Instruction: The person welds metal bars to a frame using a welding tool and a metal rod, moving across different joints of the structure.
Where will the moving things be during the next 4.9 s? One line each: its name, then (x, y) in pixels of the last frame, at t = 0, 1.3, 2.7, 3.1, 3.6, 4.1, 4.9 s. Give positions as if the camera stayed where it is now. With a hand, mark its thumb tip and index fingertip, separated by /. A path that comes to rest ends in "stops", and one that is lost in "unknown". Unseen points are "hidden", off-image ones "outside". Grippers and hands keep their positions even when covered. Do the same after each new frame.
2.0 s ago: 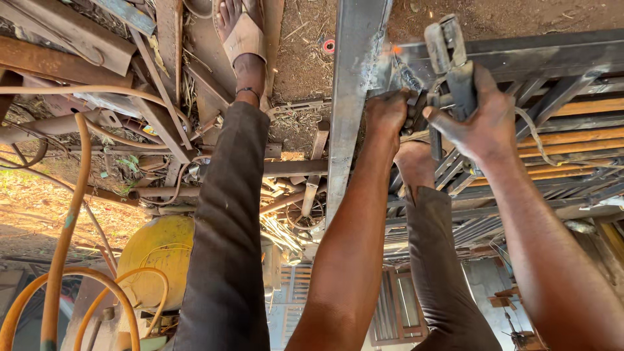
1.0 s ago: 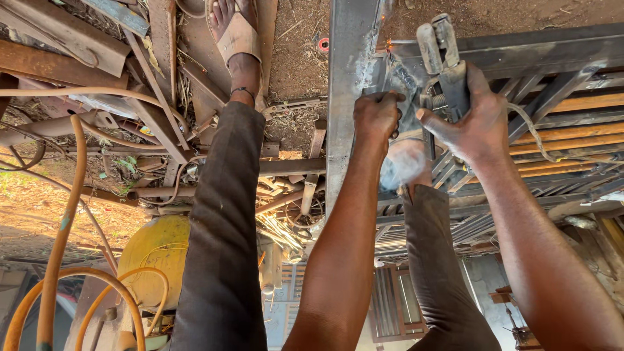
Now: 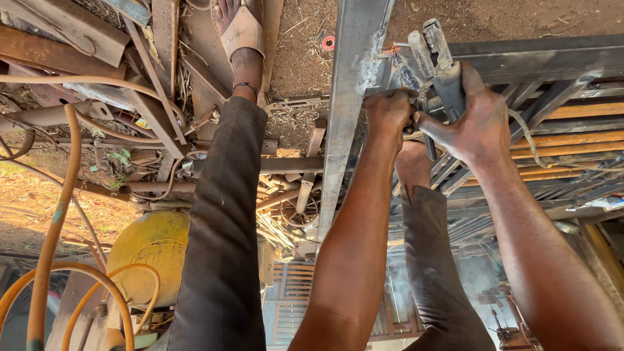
left hand: (407, 92)/(417, 95) (395, 86)/(388, 92) (404, 89)/(390, 92) (404, 89)/(391, 92) (406, 90)/(398, 96) (407, 90)/(397, 96) (408, 88)/(407, 100)
right hand: (418, 116)/(448, 69) (421, 114)/(456, 58) (418, 122)/(453, 66) (420, 122)/(444, 73) (422, 124)/(454, 67) (421, 126)/(453, 64) (417, 123)/(442, 73)

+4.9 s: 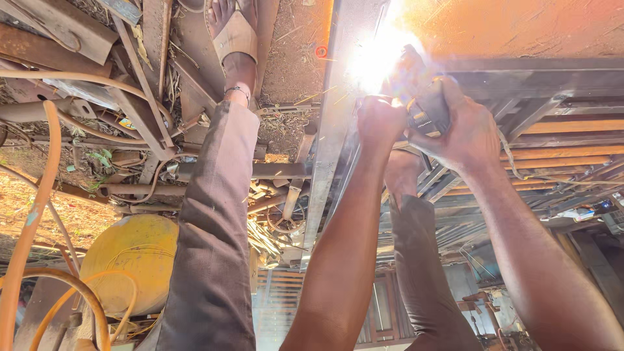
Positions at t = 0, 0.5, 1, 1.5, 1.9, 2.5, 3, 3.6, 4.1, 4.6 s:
welding electrode holder: (427, 96) (429, 97) (432, 97) (433, 95) (443, 90) (431, 96) (434, 98) (443, 101) (441, 115) (435, 116)
left hand: (398, 99)/(397, 111) (398, 100)/(383, 105) (401, 105)/(393, 110) (408, 100)/(388, 103) (398, 99)/(391, 105) (400, 100)/(395, 111) (399, 102)/(395, 111) (391, 103)/(386, 106) (394, 109)/(392, 121) (393, 109)/(393, 121)
right hand: (407, 133)/(431, 86) (412, 136)/(444, 79) (413, 135)/(444, 79) (412, 131)/(443, 79) (415, 128)/(443, 76) (410, 131)/(429, 95) (409, 133)/(437, 83) (415, 137)/(446, 89) (413, 148)/(444, 104) (408, 148)/(436, 107)

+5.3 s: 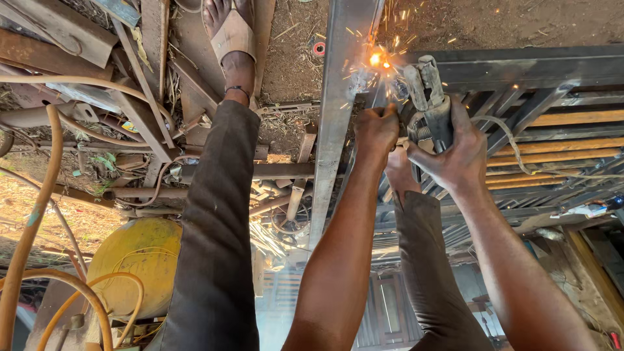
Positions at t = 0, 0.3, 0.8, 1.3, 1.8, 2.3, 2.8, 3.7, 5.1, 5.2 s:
welding electrode holder: (436, 109) (432, 113) (429, 119) (365, 128) (359, 128) stops
thin metal rod: (377, 94) (378, 100) (354, 107) (322, 134) (342, 133) (344, 132) (347, 131) (344, 135) (348, 138) (350, 139)
left hand: (392, 105)/(392, 121) (378, 113)/(377, 133) (362, 120)/(362, 134) (326, 155)/(333, 160) (343, 152)/(349, 162) (345, 156)/(352, 165) (346, 155)/(352, 159) (347, 156)/(352, 164) (353, 162)/(358, 167) (352, 162)/(359, 161)
right hand: (407, 145)/(437, 99) (407, 146)/(429, 105) (400, 152)/(440, 103) (362, 156)/(381, 122) (356, 148)/(374, 118) (359, 149)/(376, 120) (362, 146)/(380, 115) (360, 147)/(377, 120) (358, 147)/(372, 116) (358, 146)/(372, 116)

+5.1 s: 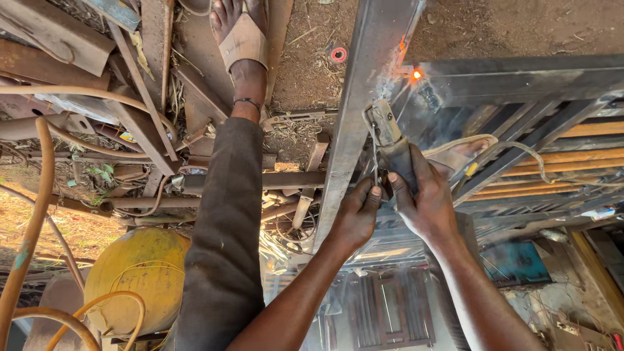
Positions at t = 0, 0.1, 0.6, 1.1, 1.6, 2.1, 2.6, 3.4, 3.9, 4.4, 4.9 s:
welding electrode holder: (394, 149) (396, 150) (397, 145) (395, 143) (397, 140) (400, 144) (397, 144) (452, 139) (409, 137) (398, 134) (408, 132)
thin metal rod: (375, 160) (378, 161) (378, 158) (376, 156) (377, 157) (375, 152) (374, 152) (377, 142) (357, 136) (367, 145) (371, 143)
left hand: (381, 188)/(386, 192) (380, 188)/(387, 185) (383, 185)/(391, 175) (381, 183)/(391, 176) (380, 183)/(390, 175) (382, 183)/(386, 193) (379, 183)/(388, 172) (384, 178)/(394, 175) (372, 169)/(380, 179) (374, 174)/(380, 187) (377, 174)/(382, 189)
right hand: (391, 174)/(408, 140) (392, 174)/(408, 141) (393, 169)/(410, 137) (394, 165)/(411, 136) (394, 166)/(411, 134) (394, 168)/(415, 138) (394, 167)/(412, 138) (452, 160)/(441, 144) (410, 167)/(421, 137) (394, 159)/(410, 131) (404, 155)/(412, 133)

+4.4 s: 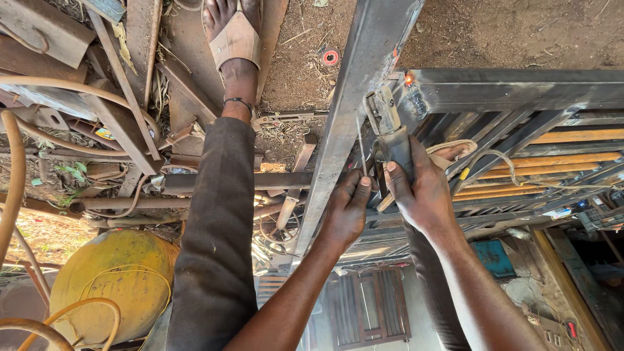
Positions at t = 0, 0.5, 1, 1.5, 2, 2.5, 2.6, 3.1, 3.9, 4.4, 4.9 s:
welding electrode holder: (393, 138) (401, 137) (401, 137) (432, 139) (377, 145) (376, 142) stops
thin metal rod: (362, 148) (366, 147) (371, 152) (375, 147) (312, 137) (365, 153) (368, 153) stops
left hand: (368, 177)/(373, 190) (371, 178)/(375, 192) (374, 185)/(377, 201) (376, 186)/(385, 179) (330, 168)/(336, 163) (367, 177)/(375, 176) (370, 180)/(381, 179) (373, 180)/(380, 165) (371, 179)/(378, 164) stops
right hand: (389, 163)/(404, 136) (397, 159)/(404, 138) (398, 162)/(411, 133) (428, 156)/(424, 138) (382, 168)/(397, 134) (373, 162)/(394, 133) (373, 161)/(395, 133) (372, 162)/(395, 135) (374, 157)/(392, 128) stops

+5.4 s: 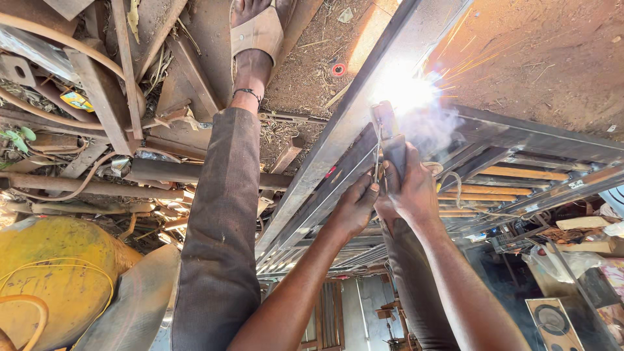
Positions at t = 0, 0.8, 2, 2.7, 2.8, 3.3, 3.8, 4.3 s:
thin metal rod: (377, 157) (378, 158) (379, 158) (378, 158) (379, 159) (379, 157) (377, 159) (366, 148)
left hand: (378, 184)/(384, 167) (380, 184)/(385, 165) (382, 185)/(385, 166) (380, 183)/(385, 165) (380, 183)/(380, 167) (380, 183)/(384, 170) (377, 182)/(384, 179) (369, 174)/(371, 184)

